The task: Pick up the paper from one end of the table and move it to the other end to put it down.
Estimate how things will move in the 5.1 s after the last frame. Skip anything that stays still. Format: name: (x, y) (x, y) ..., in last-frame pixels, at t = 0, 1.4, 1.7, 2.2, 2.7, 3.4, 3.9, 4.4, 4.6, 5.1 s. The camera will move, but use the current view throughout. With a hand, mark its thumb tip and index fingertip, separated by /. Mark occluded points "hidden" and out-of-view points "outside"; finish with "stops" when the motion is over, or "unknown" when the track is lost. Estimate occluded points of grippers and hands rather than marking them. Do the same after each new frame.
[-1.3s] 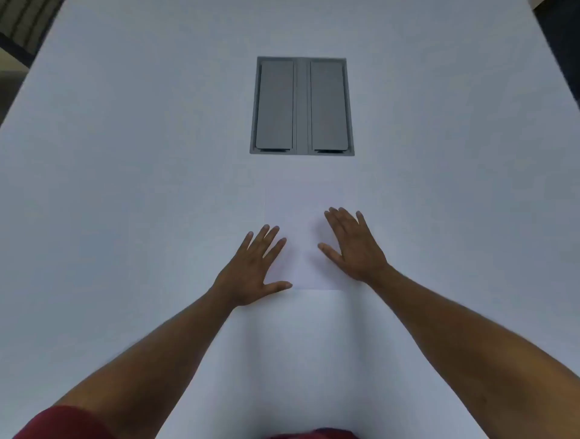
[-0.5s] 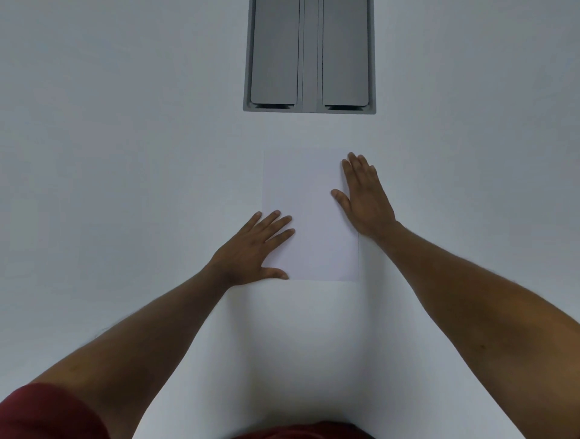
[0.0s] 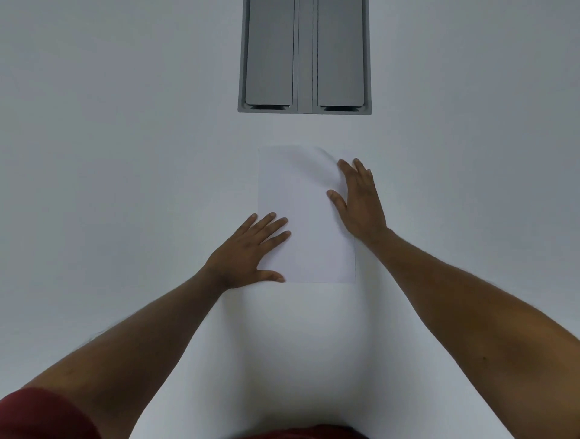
white paper sheet: (306, 214) (295, 254) (302, 301) outside outside outside outside outside outside outside
left hand: (285, 273)/(285, 226) (237, 198)/(244, 206) (250, 222)/(247, 229) (436, 325)/(419, 323) outside outside outside outside outside outside
right hand: (333, 189)/(344, 164) (337, 296)/(337, 283) (345, 348)/(348, 337) outside outside outside outside outside outside outside

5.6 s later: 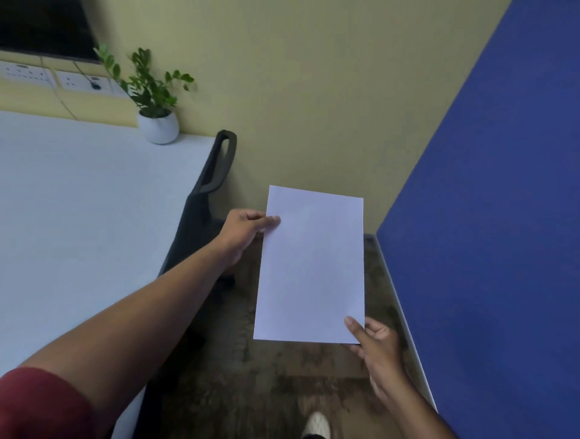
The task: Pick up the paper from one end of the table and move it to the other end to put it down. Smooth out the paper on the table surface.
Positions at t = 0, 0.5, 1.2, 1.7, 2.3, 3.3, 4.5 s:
white paper sheet: (313, 265) (277, 167) (188, 103) (144, 110) (124, 154) (131, 180) (120, 178)
left hand: (278, 221)/(277, 229) (234, 153)/(234, 157) (142, 106)/(142, 108) (101, 115)/(103, 119) (88, 182)/(82, 179) (128, 211)/(111, 216) (137, 219)/(118, 222)
right hand: (347, 322)/(345, 318) (307, 209)/(305, 208) (225, 131)/(224, 130) (170, 128)/(170, 131) (146, 167)/(144, 168) (155, 191)/(155, 187) (157, 191)/(141, 192)

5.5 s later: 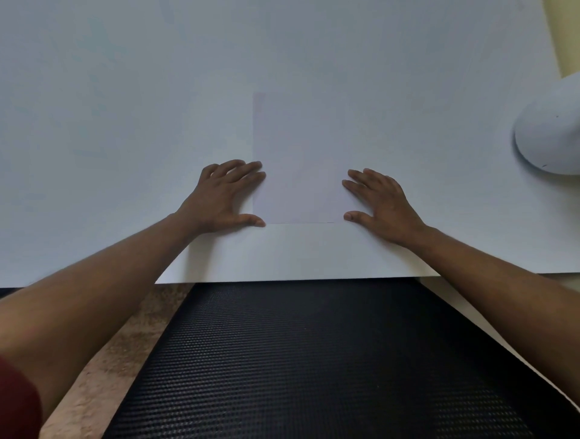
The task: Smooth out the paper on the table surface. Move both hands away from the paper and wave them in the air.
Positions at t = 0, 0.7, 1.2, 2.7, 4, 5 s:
left hand: (265, 219)/(260, 171) (262, 220)/(257, 171) (263, 177)/(255, 131) unknown
right hand: (346, 212)/(346, 182) (343, 213)/(344, 182) (356, 172)/(361, 131) unknown

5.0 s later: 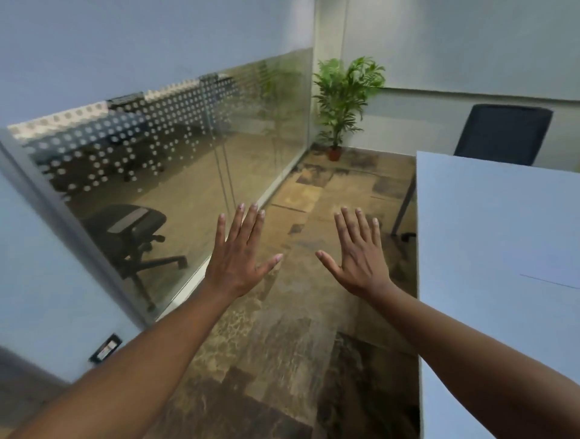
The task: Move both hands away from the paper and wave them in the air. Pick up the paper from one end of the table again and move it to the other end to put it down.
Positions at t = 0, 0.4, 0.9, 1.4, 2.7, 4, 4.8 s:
white paper sheet: (551, 256) (551, 256) (551, 256) (551, 256) (551, 256) (553, 269) (556, 263)
left hand: (278, 256)/(259, 213) (337, 213)/(329, 180) (386, 175)/(391, 151) (460, 184)/(476, 164) (518, 229)/(548, 227) (517, 245)/(546, 255) (538, 240)/(555, 249)
right hand: (321, 250)/(339, 214) (366, 211)/(387, 190) (406, 185)/(435, 174) (472, 192)/(505, 192) (535, 236)/(567, 248) outside (559, 272)/(565, 281)

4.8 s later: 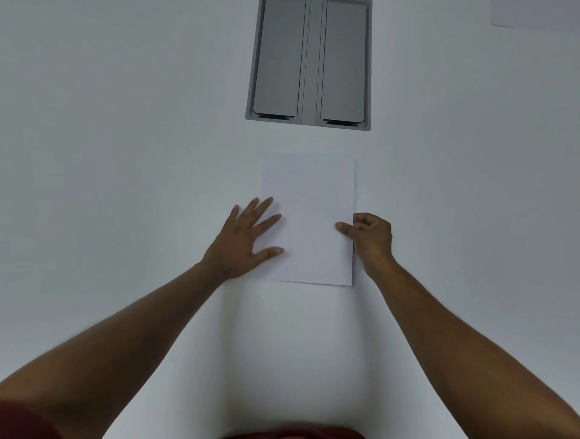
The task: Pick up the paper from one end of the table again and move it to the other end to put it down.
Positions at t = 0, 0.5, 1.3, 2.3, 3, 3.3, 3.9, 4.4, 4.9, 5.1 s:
white paper sheet: (307, 219) (310, 229) (328, 297) outside outside outside outside outside outside outside
left hand: (281, 246)/(276, 211) (258, 175)/(259, 187) (291, 215)/(278, 223) outside outside outside outside outside outside outside
right hand: (334, 228)/(347, 225) (353, 240)/(361, 229) (370, 375)/(374, 350) outside outside outside outside outside outside outside

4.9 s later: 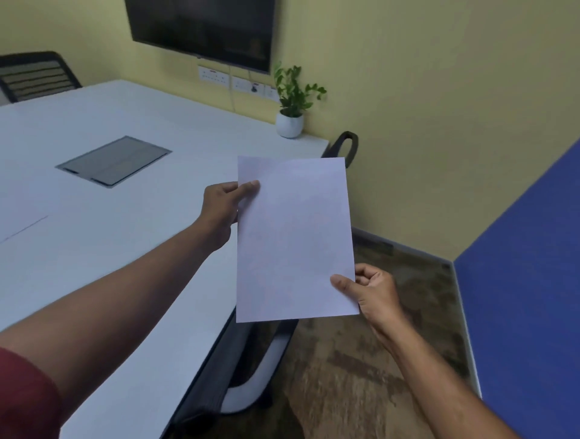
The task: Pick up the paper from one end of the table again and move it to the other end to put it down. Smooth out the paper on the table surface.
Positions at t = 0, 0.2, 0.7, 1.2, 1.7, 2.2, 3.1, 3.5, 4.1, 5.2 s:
white paper sheet: (295, 237) (282, 218) (211, 220) (154, 234) (150, 277) (157, 297) (162, 299) (158, 295) stops
left hand: (258, 184)/(259, 193) (240, 174)/(238, 186) (140, 193)/(141, 202) (116, 277)/(104, 275) (124, 317)/(110, 317) (136, 336)/(123, 333) (171, 339)/(144, 338) (172, 336)/(140, 330) (169, 335)/(138, 328) (169, 340)/(136, 333)
right hand: (331, 277)/(339, 272) (320, 251)/(326, 245) (262, 234)/(260, 225) (205, 237)/(205, 232) (197, 269)/(205, 263) (203, 284)/(204, 275) (207, 288)/(195, 280) (203, 288)/(186, 281) (201, 284)/(183, 278) (201, 286)/(181, 280)

